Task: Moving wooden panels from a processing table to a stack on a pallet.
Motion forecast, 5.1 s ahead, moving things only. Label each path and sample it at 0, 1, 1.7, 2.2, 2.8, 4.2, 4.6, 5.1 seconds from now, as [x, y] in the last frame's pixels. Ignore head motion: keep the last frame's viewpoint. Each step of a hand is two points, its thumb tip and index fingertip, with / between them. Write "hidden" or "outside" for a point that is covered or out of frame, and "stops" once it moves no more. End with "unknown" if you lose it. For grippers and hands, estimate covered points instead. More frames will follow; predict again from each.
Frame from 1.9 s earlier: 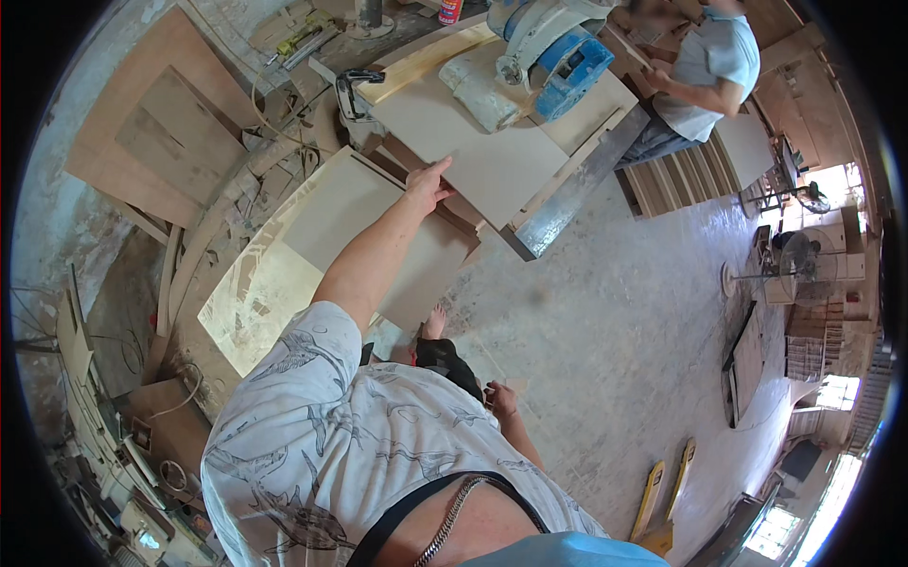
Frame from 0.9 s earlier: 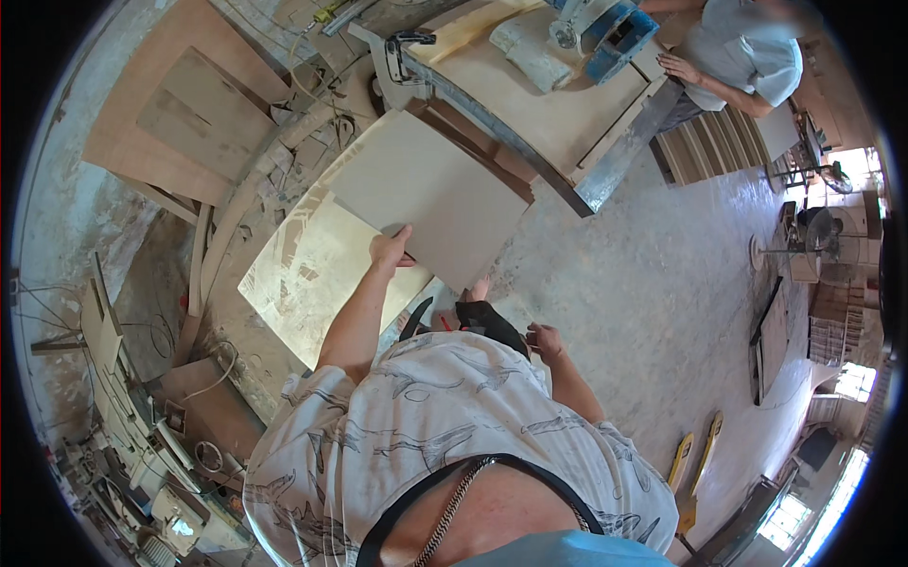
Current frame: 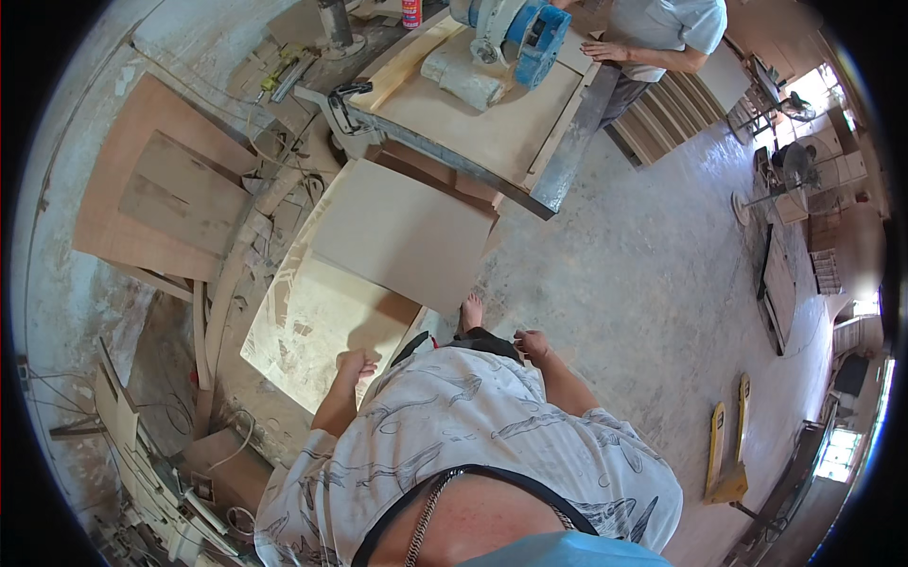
beige wooden panel: hidden hidden [438, 119] [438, 119] [452, 125] [400, 238] stops
left hand: [367, 349]/[372, 355] [353, 361]/[355, 366] [360, 339]/[361, 341] [390, 242]/[392, 250] [430, 152]/[431, 156] [368, 278]/[368, 291] [348, 343]/[348, 349] [345, 336]/[348, 344]
right hand: [518, 334]/[516, 338] [448, 343]/[436, 327] [626, 443]/[618, 441] [569, 296]/[558, 296] [552, 383]/[550, 387] [528, 336]/[526, 339] [525, 350]/[524, 354] [518, 338]/[516, 341]

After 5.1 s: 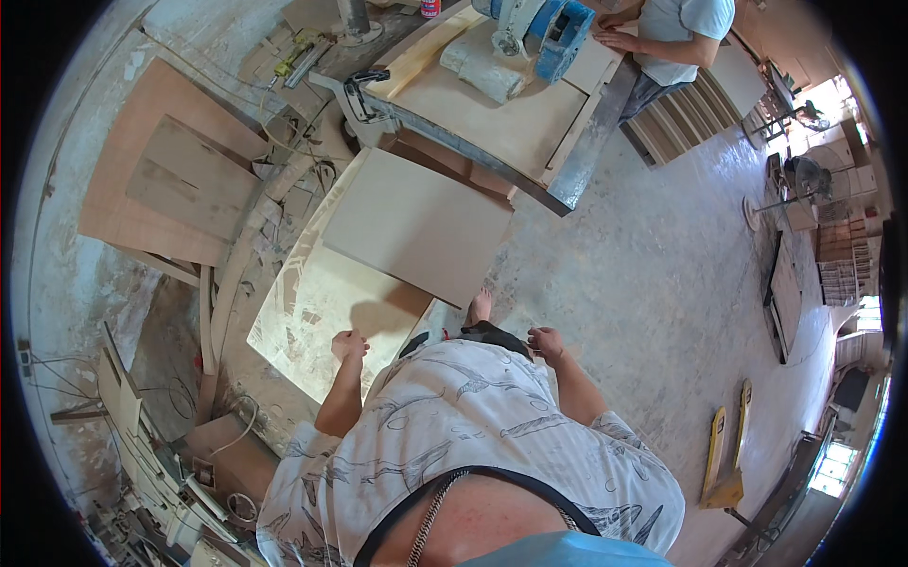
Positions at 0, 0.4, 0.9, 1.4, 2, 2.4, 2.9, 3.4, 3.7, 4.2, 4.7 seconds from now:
beige wooden panel: [585, 64] [585, 64] [585, 64] [585, 64] [520, 87] [482, 115] [417, 215] [412, 229] stops
left hand: [357, 327]/[359, 335] [372, 273]/[373, 279] [422, 205]/[422, 211] [456, 148]/[453, 157] [459, 128]/[460, 133] [439, 155]/[445, 160] [384, 250]/[389, 255] [379, 273]/[371, 286] [362, 281]/[361, 293] [416, 210]/[414, 214] [453, 159]/[450, 168]
right hand: [531, 331]/[529, 334] [530, 341]/[528, 345] [532, 340]/[530, 345] [537, 343]/[534, 348] [557, 337]/[553, 339] [557, 335]/[553, 337] [539, 344]/[537, 347] [536, 338]/[532, 341] [532, 339]/[530, 343] [532, 334]/[529, 338] [540, 354]/[541, 354]

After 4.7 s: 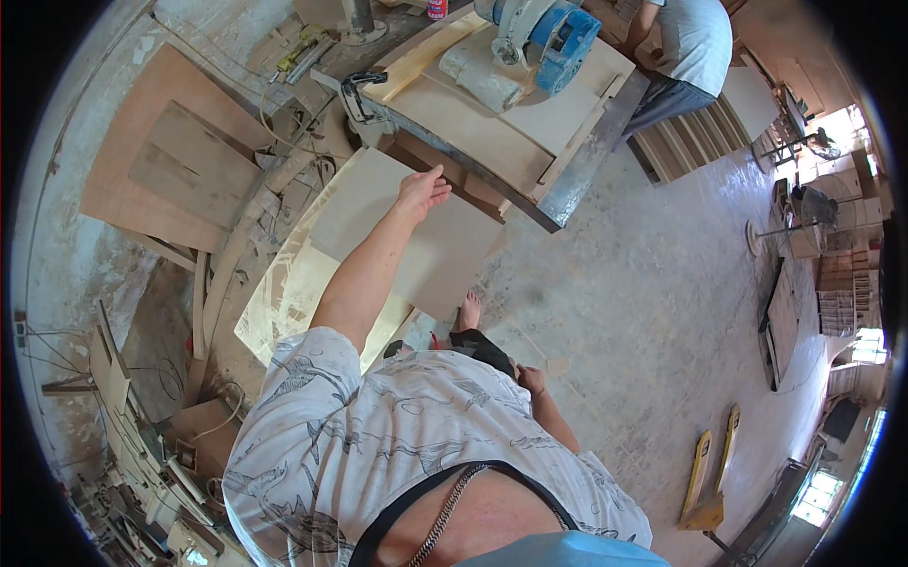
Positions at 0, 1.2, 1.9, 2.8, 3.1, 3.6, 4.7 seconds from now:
beige wooden panel: [546, 106] [423, 128] [309, 260] hidden hidden hidden hidden
stack of beige wooden panels: hidden hidden hidden [402, 228] [414, 265] [418, 300] [321, 304]
left hand: [441, 167]/[439, 176] [430, 170]/[427, 171] [356, 267]/[351, 282] [349, 205]/[336, 216] [350, 251]/[340, 252] [335, 264]/[348, 267] [236, 352]/[234, 323]
right hand: [515, 371]/[516, 370] [528, 351]/[523, 354] [492, 334]/[492, 339] [476, 246]/[470, 245] [489, 282]/[479, 280] [490, 281]/[485, 278] [405, 329]/[411, 294]

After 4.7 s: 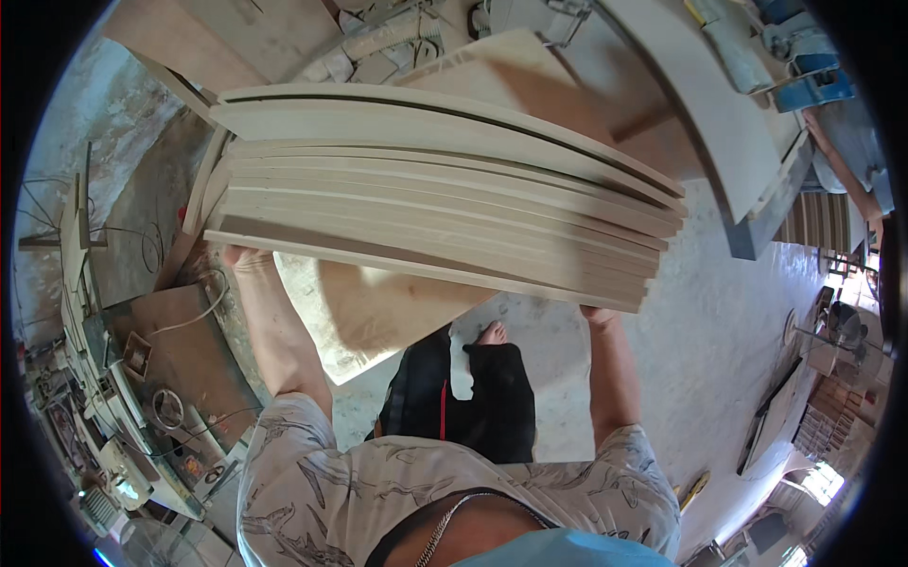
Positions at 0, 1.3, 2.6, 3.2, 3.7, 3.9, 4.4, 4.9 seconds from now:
stack of beige wooden panels: [451, 201] [417, 249] outside outside outside outside outside outside
left hand: [223, 246]/[237, 186] [253, 230]/[285, 203] outside outside outside outside outside outside
right hand: [577, 304]/[605, 248] [601, 321]/[590, 271] [484, 530]/[487, 517] outside outside outside outside outside

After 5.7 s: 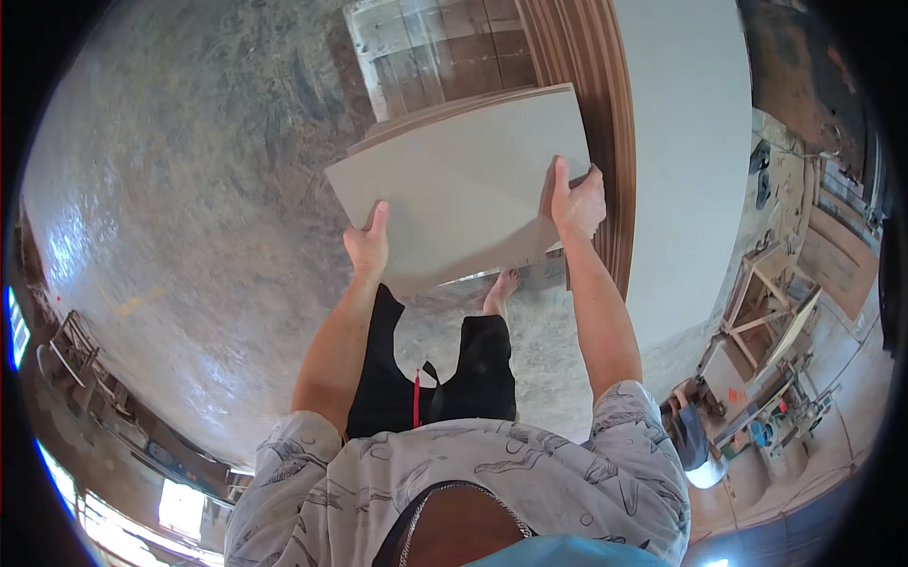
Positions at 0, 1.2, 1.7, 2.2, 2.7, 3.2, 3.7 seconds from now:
stack of beige wooden panels: [463, 187] [722, 482] hidden hidden hidden hidden hidden
left hand: [386, 219]/[379, 228] [708, 445]/[705, 432] [765, 407]/[763, 404] [798, 381]/[796, 379] [813, 337]/[811, 333] [813, 388]/[810, 386] [808, 396]/[807, 391]
right hand: [559, 176]/[595, 177] [661, 478]/[656, 477] [680, 453]/[676, 450] [739, 410]/[736, 409] [785, 399]/[783, 396] [778, 401]/[776, 399] [766, 411]/[765, 407]

